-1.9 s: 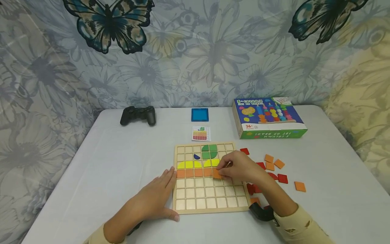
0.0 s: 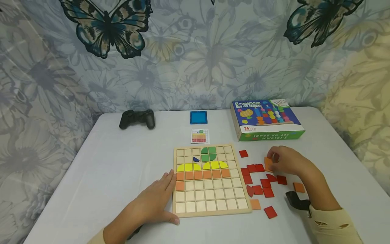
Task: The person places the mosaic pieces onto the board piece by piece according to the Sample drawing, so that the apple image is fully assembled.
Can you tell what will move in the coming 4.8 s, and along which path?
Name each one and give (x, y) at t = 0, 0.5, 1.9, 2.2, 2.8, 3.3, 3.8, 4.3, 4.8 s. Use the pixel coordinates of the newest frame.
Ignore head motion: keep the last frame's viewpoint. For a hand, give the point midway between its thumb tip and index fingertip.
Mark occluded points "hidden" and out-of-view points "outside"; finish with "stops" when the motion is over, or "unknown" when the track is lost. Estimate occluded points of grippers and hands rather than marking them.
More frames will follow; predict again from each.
orange square tile: (268, 163) (268, 164) (217, 171) (199, 177) (190, 185) stops
orange square tile: (268, 170) (268, 170) (268, 170) (268, 170) (268, 170) (268, 170) (268, 170) (262, 167) (242, 168)
right hand: (274, 166) (272, 165) (222, 169) (204, 176) (199, 182) (263, 164) (272, 171) (267, 167) (247, 168)

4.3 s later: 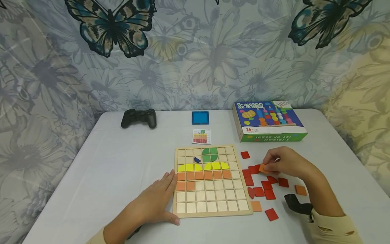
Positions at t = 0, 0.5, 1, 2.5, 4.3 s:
orange square tile: (264, 169) (243, 170) (214, 179) (200, 185) (200, 185)
orange square tile: (280, 167) (280, 167) (280, 167) (273, 162) (210, 184)
right hand: (269, 169) (249, 170) (218, 178) (276, 164) (300, 188)

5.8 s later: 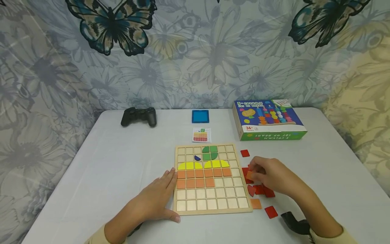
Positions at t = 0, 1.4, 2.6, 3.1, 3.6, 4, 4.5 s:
orange square tile: (250, 175) (219, 182) stops
red square tile: (245, 153) (246, 161) (239, 176) (250, 171) (262, 167) stops
red quarter-circle tile: (251, 190) (251, 190) (251, 190) (251, 190) (255, 201) (249, 184) (251, 190)
right hand: (254, 177) (251, 163) (243, 173) (262, 179) (260, 203) (254, 186) (263, 213)

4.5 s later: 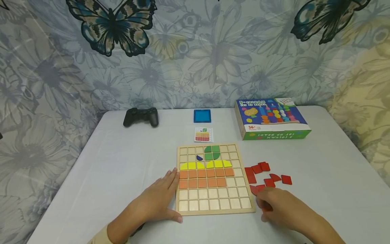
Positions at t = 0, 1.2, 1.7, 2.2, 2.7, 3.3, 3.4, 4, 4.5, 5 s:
red square tile: (249, 171) hidden (248, 168) (248, 170) (236, 171) (182, 193) stops
red square tile: (257, 169) (257, 169) (257, 169) (257, 169) (257, 169) (257, 169) (257, 169) (257, 169) (257, 170) (246, 170)
right hand: (266, 214) (235, 186) (251, 172) (252, 173) (239, 172) (187, 193) (187, 194) (212, 186) (260, 172) (250, 170)

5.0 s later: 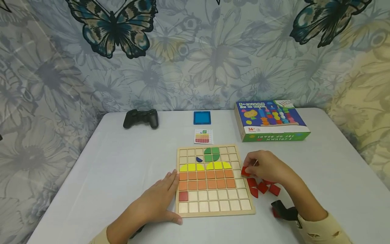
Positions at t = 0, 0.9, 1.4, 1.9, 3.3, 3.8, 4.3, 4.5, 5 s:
red square tile: (266, 169) (266, 169) (265, 167) (264, 165) (203, 195) stops
red square tile: (246, 171) (193, 196) stops
red square tile: (259, 169) (259, 169) (259, 169) (259, 169) (259, 169) (253, 165) (249, 164) (239, 170) (212, 194)
right hand: (250, 172) (206, 201) unknown

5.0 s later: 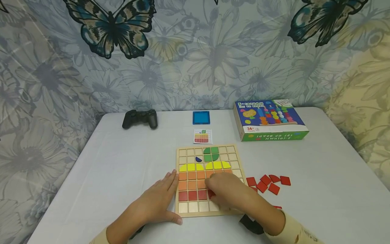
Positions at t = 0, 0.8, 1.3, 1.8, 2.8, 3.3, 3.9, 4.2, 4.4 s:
red square tile: (251, 182) (251, 182) (251, 180) (232, 190) (222, 193) stops
red square tile: (262, 187) (262, 187) (262, 187) (261, 187) (260, 187) (259, 184) (232, 196) stops
right hand: (217, 197) (257, 184) (256, 182) (238, 189) (266, 191) (263, 189) (237, 198) stops

